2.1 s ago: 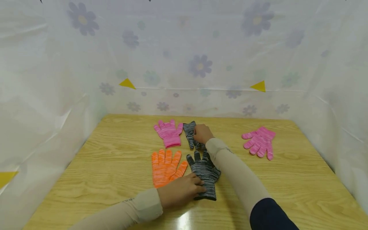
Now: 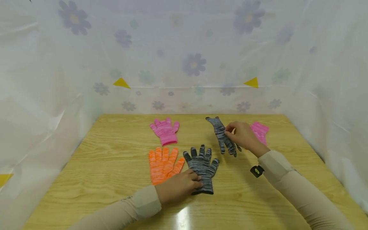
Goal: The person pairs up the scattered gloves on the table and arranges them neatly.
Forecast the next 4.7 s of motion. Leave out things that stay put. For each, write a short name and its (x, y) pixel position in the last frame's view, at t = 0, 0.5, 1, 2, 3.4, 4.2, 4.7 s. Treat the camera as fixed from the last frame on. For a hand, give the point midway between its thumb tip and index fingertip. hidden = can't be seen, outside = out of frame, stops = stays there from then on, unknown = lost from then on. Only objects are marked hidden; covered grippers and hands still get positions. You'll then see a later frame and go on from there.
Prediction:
gray and black striped glove: (223, 135) (235, 163) (235, 163) (233, 147) (234, 134) (233, 165) (233, 165)
right hand: (227, 133) (235, 157) (231, 150) (236, 130) (245, 133) (242, 181) (238, 166)

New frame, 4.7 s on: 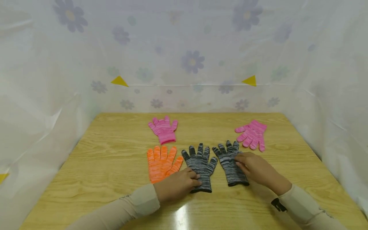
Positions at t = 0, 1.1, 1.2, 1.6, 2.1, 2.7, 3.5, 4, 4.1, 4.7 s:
right hand: (237, 165) (230, 160) (229, 161) (229, 158) (227, 155) (224, 160) (220, 162) (223, 168) (222, 168) (229, 170)

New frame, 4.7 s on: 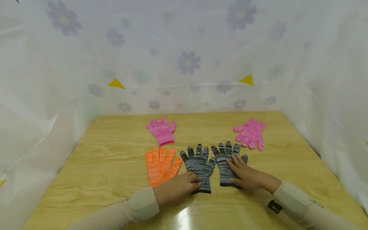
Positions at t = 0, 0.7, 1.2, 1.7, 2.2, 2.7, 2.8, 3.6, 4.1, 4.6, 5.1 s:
gray and black striped glove: (229, 165) (229, 164) (229, 165) (229, 164) (229, 161) (229, 142) (227, 138) (198, 162) (197, 164) stops
left hand: (200, 187) (199, 187) (199, 187) (196, 187) (196, 189) (196, 189) (196, 189) (194, 192) (191, 189) (195, 193) (194, 193)
right hand: (229, 170) (231, 177) (236, 186) (236, 184) (239, 178) (242, 142) (241, 139) (207, 181) (206, 185) (208, 189) (208, 189)

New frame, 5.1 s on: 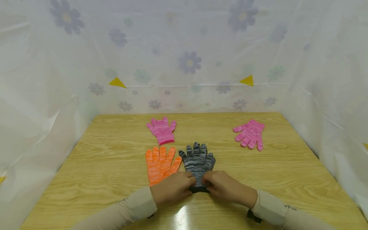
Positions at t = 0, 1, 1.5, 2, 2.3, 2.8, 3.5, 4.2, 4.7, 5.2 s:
left hand: (194, 192) (199, 184) (200, 185) (205, 189) stops
right hand: (208, 188) (213, 157) (215, 159) (218, 158) (212, 150) (209, 149) (201, 142) (202, 143) (193, 143) (193, 146)

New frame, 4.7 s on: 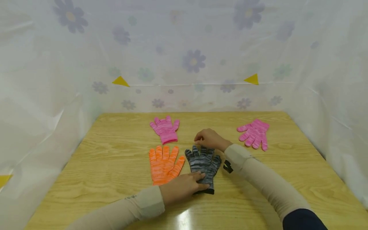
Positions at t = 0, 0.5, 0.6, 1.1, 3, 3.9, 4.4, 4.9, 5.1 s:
pink knit glove: (166, 129) (166, 129) (166, 129) (166, 129) (166, 129) (172, 132) (172, 132) (173, 129) (175, 128)
right hand: (197, 142) (196, 145) (195, 145) (188, 152) (176, 142) (182, 145) (181, 145) (183, 132) (184, 128)

